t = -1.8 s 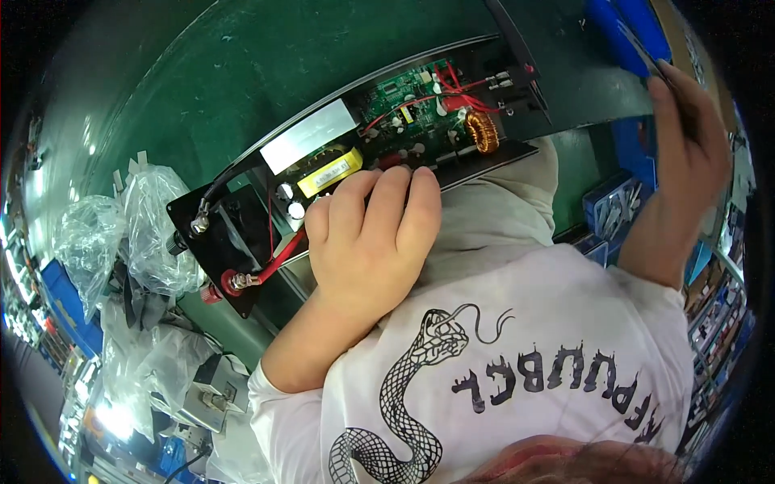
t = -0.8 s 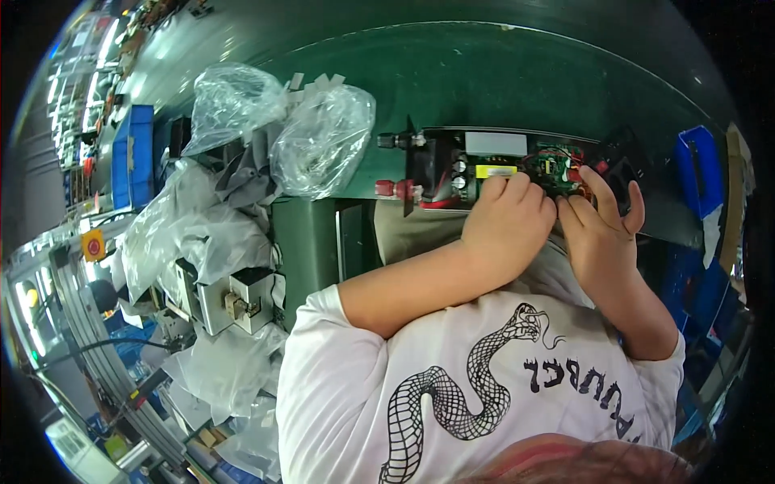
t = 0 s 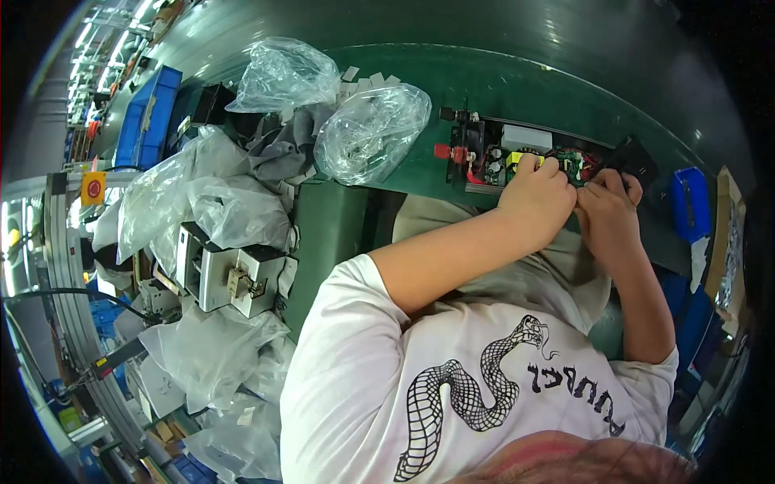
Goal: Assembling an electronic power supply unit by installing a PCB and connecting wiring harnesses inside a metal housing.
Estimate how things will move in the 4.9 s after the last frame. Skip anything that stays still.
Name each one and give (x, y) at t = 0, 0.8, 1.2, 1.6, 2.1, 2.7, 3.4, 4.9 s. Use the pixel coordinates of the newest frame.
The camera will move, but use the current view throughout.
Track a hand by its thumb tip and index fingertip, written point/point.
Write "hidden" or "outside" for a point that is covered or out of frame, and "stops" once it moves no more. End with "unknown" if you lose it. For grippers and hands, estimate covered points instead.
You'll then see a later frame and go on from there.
open black power supply unit: (539, 159) (528, 141) stops
left hand: (555, 212)/(557, 199) (358, 159)/(356, 148) (350, 169)/(346, 159) (487, 235)/(475, 200) (479, 229)/(478, 191) (475, 237)/(500, 228) (467, 220)/(494, 212) (469, 230)/(490, 221)
right hand: (584, 209)/(582, 203) (612, 221)/(611, 207) (601, 218)/(600, 206) (509, 245)/(508, 226) (499, 240)/(498, 228) (521, 191)/(519, 189) (522, 189)/(525, 191) (520, 189)/(526, 187)

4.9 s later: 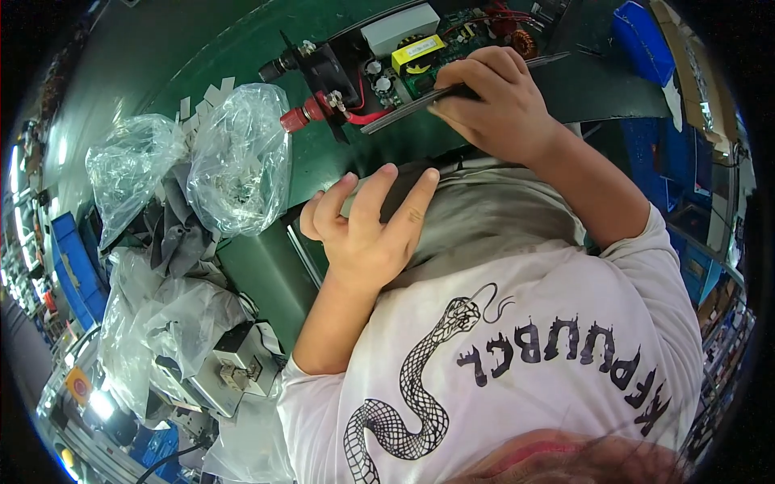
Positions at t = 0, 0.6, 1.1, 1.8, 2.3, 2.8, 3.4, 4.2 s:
open black power supply unit: (424, 57) (424, 66) (429, 72) (434, 74) (438, 80) (440, 87) (448, 98) (430, 75)
left hand: (410, 195)/(429, 175) (405, 193)/(419, 172) (373, 198)/(376, 180) (380, 202)/(395, 191) (403, 160)/(361, 137) (367, 147)/(316, 140) (363, 148)/(318, 145) (357, 137)/(322, 132)
right hand: (444, 110)/(450, 106) (449, 109)/(448, 107) (458, 117)/(457, 114) (464, 129)/(460, 123) (465, 127)/(465, 119) (482, 133)/(477, 121) (478, 118)/(476, 98) (458, 112)/(452, 92)

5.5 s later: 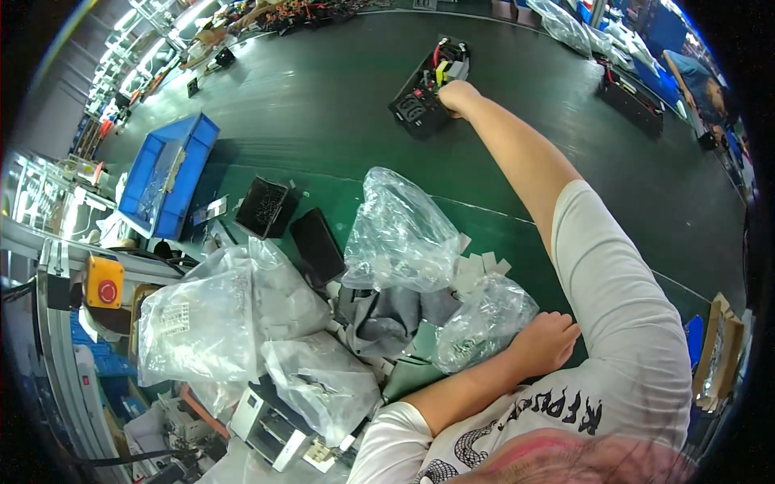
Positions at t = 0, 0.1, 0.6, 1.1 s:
open black power supply unit: (431, 87) (444, 82) (637, 217) (629, 374)
left hand: (570, 343)/(571, 337) (573, 345)/(573, 339) (564, 348)/(558, 349) (565, 347)/(560, 290)
right hand: (428, 97)/(443, 104) (453, 95)/(460, 97) (611, 203)/(607, 196) (624, 358)/(618, 344)

